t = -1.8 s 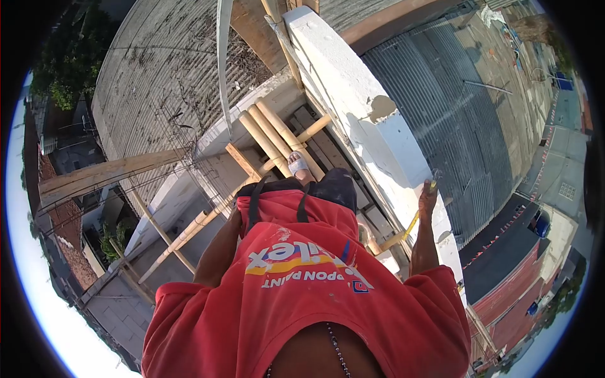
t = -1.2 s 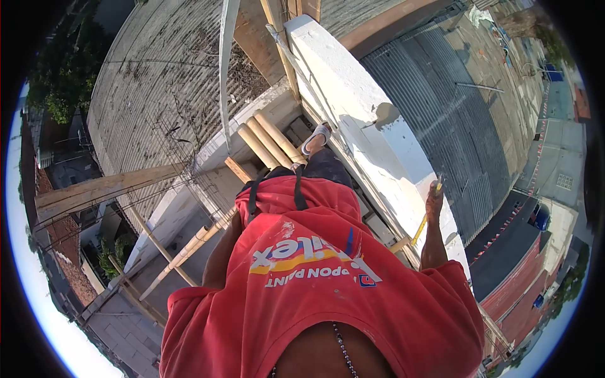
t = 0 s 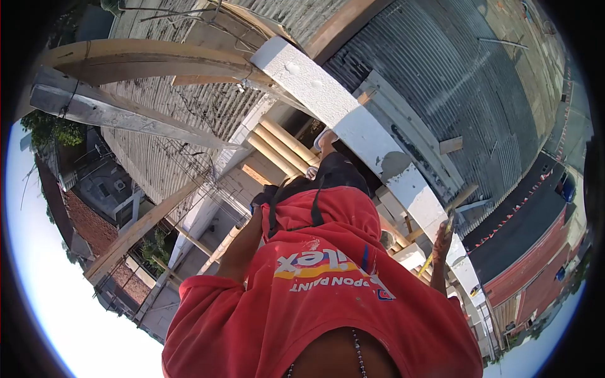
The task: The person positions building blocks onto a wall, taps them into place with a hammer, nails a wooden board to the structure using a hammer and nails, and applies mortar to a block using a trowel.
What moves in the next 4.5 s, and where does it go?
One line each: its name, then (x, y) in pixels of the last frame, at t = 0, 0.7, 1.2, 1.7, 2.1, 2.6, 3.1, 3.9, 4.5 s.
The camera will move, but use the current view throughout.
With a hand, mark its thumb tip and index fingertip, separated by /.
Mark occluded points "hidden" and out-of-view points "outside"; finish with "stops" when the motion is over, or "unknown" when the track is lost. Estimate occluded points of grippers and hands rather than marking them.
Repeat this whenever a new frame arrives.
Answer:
claw hammer with yellow handle: (440, 246) (440, 244) (439, 245) (439, 246) (440, 245) (439, 246) (461, 214) (405, 131) (429, 90)
steel nail: hidden hidden hidden hidden hidden (229, 160) (363, 111) (377, 112) hidden
left hand: (276, 193)/(275, 186) (251, 191)/(251, 183) (244, 179)/(246, 172) (236, 195)/(239, 189) (228, 205)/(231, 200) (226, 166)/(222, 164) (350, 109)/(350, 112) (367, 106)/(369, 110) (369, 36)/(377, 40)
right hand: (442, 225)/(447, 218) (443, 225)/(439, 231) (442, 225)/(440, 227) (443, 224)/(442, 224) (444, 224)/(443, 224) (443, 225)/(441, 225) (455, 192)/(453, 193) (393, 113)/(387, 122) (418, 67)/(414, 78)

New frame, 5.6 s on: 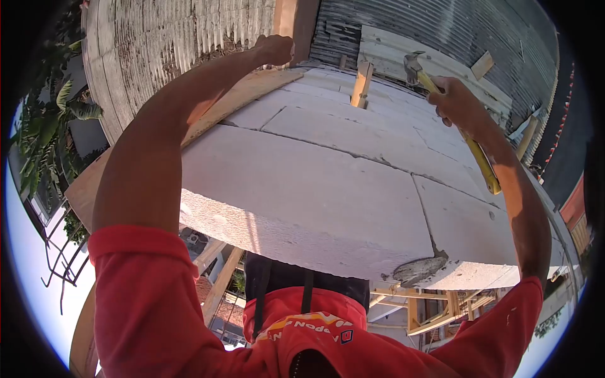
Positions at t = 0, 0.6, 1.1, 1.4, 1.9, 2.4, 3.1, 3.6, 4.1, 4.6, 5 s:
claw hammer with yellow handle: (449, 106) (377, 82) (343, 68) (334, 74) (322, 74) (313, 73) (306, 57) (305, 59) (309, 53) (300, 64) (302, 78)
steel nail: hidden (264, 81) (269, 75) (273, 76) (277, 75) stops
left hand: (288, 56)/(286, 55) (264, 83)/(261, 81) (271, 74)/(268, 77) (272, 76)/(271, 78) (276, 76)/(276, 77) (278, 78)/(277, 81) (277, 78)/(277, 81) (277, 80)/(276, 82) (266, 81)/(262, 80) stops
right hand: (430, 93)/(433, 100) (384, 90)/(387, 92) (348, 76)/(355, 79) (338, 80)/(342, 81) (326, 82)/(328, 78) (314, 82)/(319, 79) (306, 68)/(310, 68) (307, 71)/(311, 75) (308, 61)/(311, 58) (302, 70)/(305, 65) (307, 83)/(310, 79)

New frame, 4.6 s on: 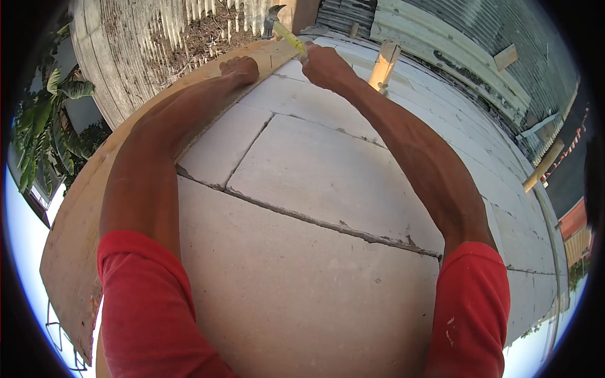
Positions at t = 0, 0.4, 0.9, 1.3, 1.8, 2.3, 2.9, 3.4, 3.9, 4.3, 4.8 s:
claw hammer with yellow handle: (299, 45) (302, 66) (301, 66) (296, 70) (304, 66) (341, 70) (338, 90) (270, 74) (265, 57) (271, 72) (257, 68)
left hand: (251, 68)/(247, 66) (253, 68)/(246, 67) (256, 68)/(248, 67) (255, 69)/(246, 67) (252, 70)/(247, 64) (228, 77)/(230, 69) (212, 93)/(213, 88) (213, 102)/(208, 90) (212, 104)/(202, 84) (210, 105)/(202, 89) (193, 111)/(181, 97)
right hand: (301, 55)/(307, 47) (309, 75)/(313, 67) (303, 77)/(310, 71) (300, 81)/(306, 74) (309, 81)/(315, 82) (344, 85)/(352, 78) (342, 113)/(352, 100) (273, 107)/(295, 82) (261, 81)/(280, 74) (262, 93)/(284, 79) (251, 92)/(273, 78)

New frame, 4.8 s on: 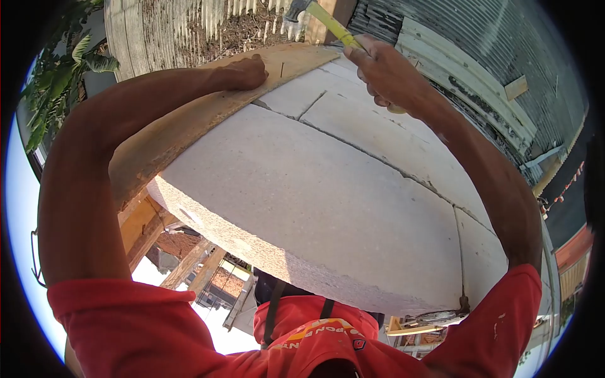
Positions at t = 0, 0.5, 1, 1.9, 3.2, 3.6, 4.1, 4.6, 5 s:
claw hammer with yellow handle: (350, 42) (355, 28) (364, 21) hidden (489, 341) (482, 342) (480, 349) (480, 346) (480, 336)
left hand: (266, 72)/(252, 62) (265, 71)/(252, 59) (266, 72)/(252, 59) (430, 48)/(418, 47) (84, 275)/(106, 217) (78, 266)/(102, 218) (251, 303)/(253, 295) (261, 312)/(267, 302) (257, 310)/(267, 302)
right hand: (349, 51)/(352, 53) (354, 43)/(360, 46) (355, 38)/(363, 45) (521, 357)/(508, 361) (488, 340)/(472, 330) (490, 337)/(475, 326) (489, 343)/(475, 333) (487, 342)/(474, 331) (488, 333)/(477, 317)

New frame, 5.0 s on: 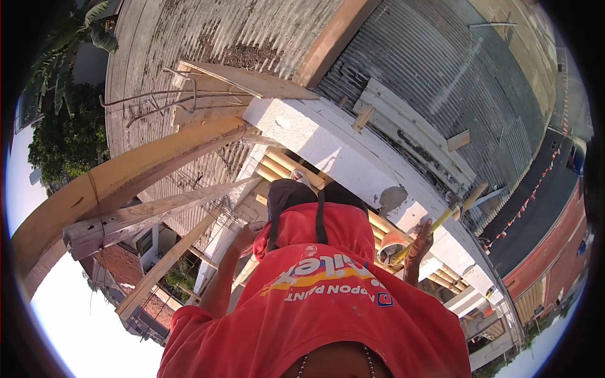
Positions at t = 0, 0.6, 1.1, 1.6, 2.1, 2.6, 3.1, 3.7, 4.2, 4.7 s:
left hand: (268, 228)/(274, 225) (269, 231)/(273, 224) (271, 237)/(268, 228) (260, 216)/(270, 210) (276, 207)/(289, 200) (271, 198)/(282, 190) (263, 211)/(273, 201) (265, 216)/(274, 205) (264, 222)/(271, 211) (243, 247)/(250, 232)

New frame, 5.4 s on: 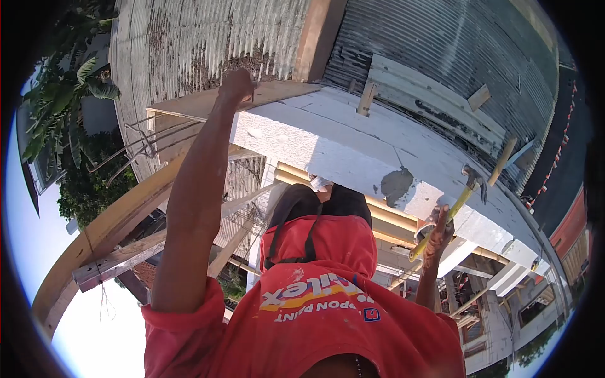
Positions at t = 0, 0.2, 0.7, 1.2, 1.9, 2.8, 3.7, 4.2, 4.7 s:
claw hammer with yellow handle: (449, 216) (447, 218) (374, 117) (297, 73) (294, 81) (296, 93) (308, 45) (295, 64) (298, 99)
left hand: (258, 82)/(247, 85) (258, 85)/(249, 85) (253, 85)/(243, 90) (259, 89)/(248, 93) (258, 93)/(247, 95) (246, 138)/(254, 111) (250, 130)/(250, 110) stops
right hand: (446, 208)/(436, 211) (446, 207)/(435, 214) (368, 135)/(379, 119) (287, 73)/(296, 66) (276, 85)/(285, 78) (280, 86)/(286, 89) (290, 42)/(294, 53) (281, 61)/(293, 61) (286, 96)/(292, 92)

